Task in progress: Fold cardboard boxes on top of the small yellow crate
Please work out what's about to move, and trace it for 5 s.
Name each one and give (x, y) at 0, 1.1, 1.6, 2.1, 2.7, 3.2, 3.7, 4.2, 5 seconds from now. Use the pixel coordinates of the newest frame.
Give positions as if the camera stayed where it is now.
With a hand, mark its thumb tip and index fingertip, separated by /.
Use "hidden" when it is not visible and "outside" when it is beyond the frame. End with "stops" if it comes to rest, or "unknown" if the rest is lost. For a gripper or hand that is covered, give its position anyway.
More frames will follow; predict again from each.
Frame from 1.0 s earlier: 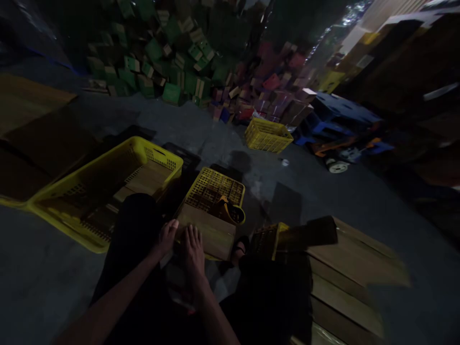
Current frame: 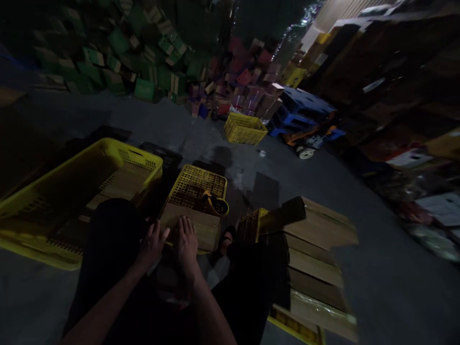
left hand: (158, 238)/(166, 231) (164, 237)/(167, 231) (167, 230)/(164, 222) (170, 231)/(162, 219) (173, 226)/(165, 215) (176, 230)/(164, 214) (176, 227)/(167, 209) (181, 215)/(170, 203) (172, 239)/(158, 218)
right hand: (177, 233)/(179, 219) (219, 238)/(216, 231) (219, 237)/(218, 230) (218, 235)/(218, 228) (214, 230)/(220, 222) (214, 229)/(220, 222) (216, 224)/(218, 219) (217, 223)/(220, 216) (206, 243)/(222, 232)

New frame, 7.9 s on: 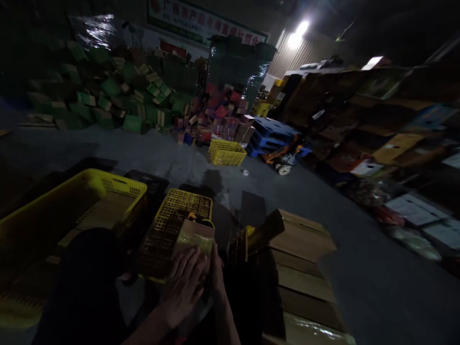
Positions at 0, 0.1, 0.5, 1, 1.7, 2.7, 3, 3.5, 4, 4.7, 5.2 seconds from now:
left hand: (200, 281)/(207, 258) (203, 281)/(207, 258) (198, 255)/(198, 234) (209, 276)/(208, 242) (205, 281)/(204, 237) (189, 269)/(189, 234) (203, 274)/(199, 236) (208, 276)/(204, 238) (205, 271)/(204, 242) (197, 259)/(204, 240) (205, 265)/(206, 243)

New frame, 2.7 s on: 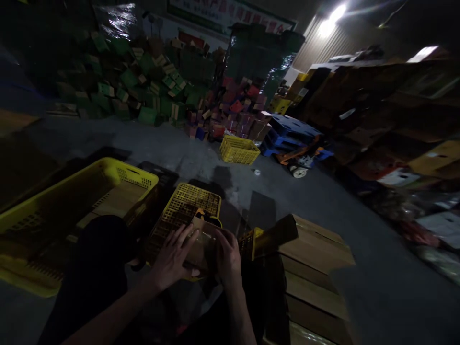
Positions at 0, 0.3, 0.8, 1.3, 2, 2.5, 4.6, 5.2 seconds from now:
left hand: (195, 266)/(197, 232) (209, 273)/(208, 235) (214, 276)/(212, 237) (211, 270)/(211, 241) (203, 257)/(212, 239) (212, 264)/(213, 242) (195, 266)/(203, 235) (188, 264)/(196, 249)
right hand: (218, 242)/(212, 230) (219, 236)/(213, 236) (219, 235)/(214, 235) (218, 236)/(214, 234) (220, 235)/(215, 237) (221, 232)/(215, 234) (212, 251)/(216, 239) (219, 255)/(218, 244)

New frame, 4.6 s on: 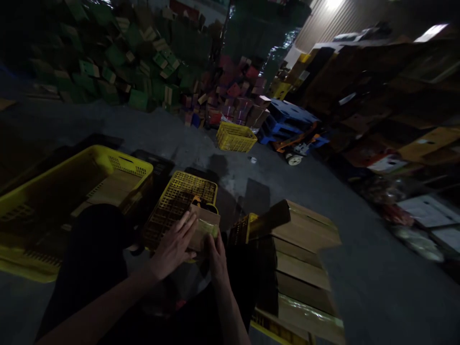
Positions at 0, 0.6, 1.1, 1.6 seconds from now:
left hand: (194, 250)/(201, 221) (187, 248)/(194, 233) (189, 251)/(197, 235) (181, 252)/(184, 223)
right hand: (210, 236)/(214, 224) (217, 239)/(216, 228) (213, 239)/(217, 226) (193, 248)/(198, 227)

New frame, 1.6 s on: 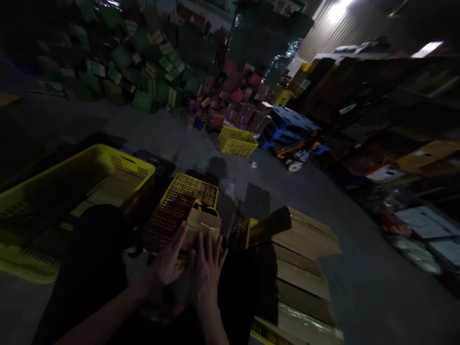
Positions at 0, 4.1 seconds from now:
right hand: (194, 252)/(200, 232) (101, 197)/(95, 201)

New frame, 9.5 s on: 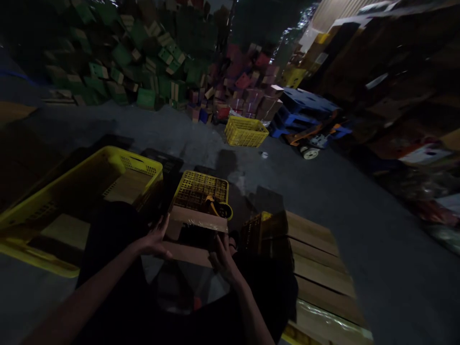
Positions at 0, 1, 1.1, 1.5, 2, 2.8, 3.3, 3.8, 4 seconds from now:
brown cardboard box with flaps: (196, 237) (197, 232) (197, 232) (196, 225) (197, 224) (193, 224) stops
left hand: (171, 256)/(166, 213) (187, 270)/(196, 241) (184, 272)/(195, 241) (191, 273)/(194, 245) (200, 250)/(198, 236) (171, 221)/(168, 225) (174, 211)/(174, 206) (182, 216)/(182, 201) (180, 215)/(181, 201)
right hand: (213, 254)/(216, 235) (209, 238)/(208, 221) (208, 232)/(207, 215) (207, 215)/(208, 200) (208, 216)/(206, 202) (208, 217)/(207, 200) (207, 216)/(207, 199) (206, 216)/(207, 199) (212, 220)/(209, 201)

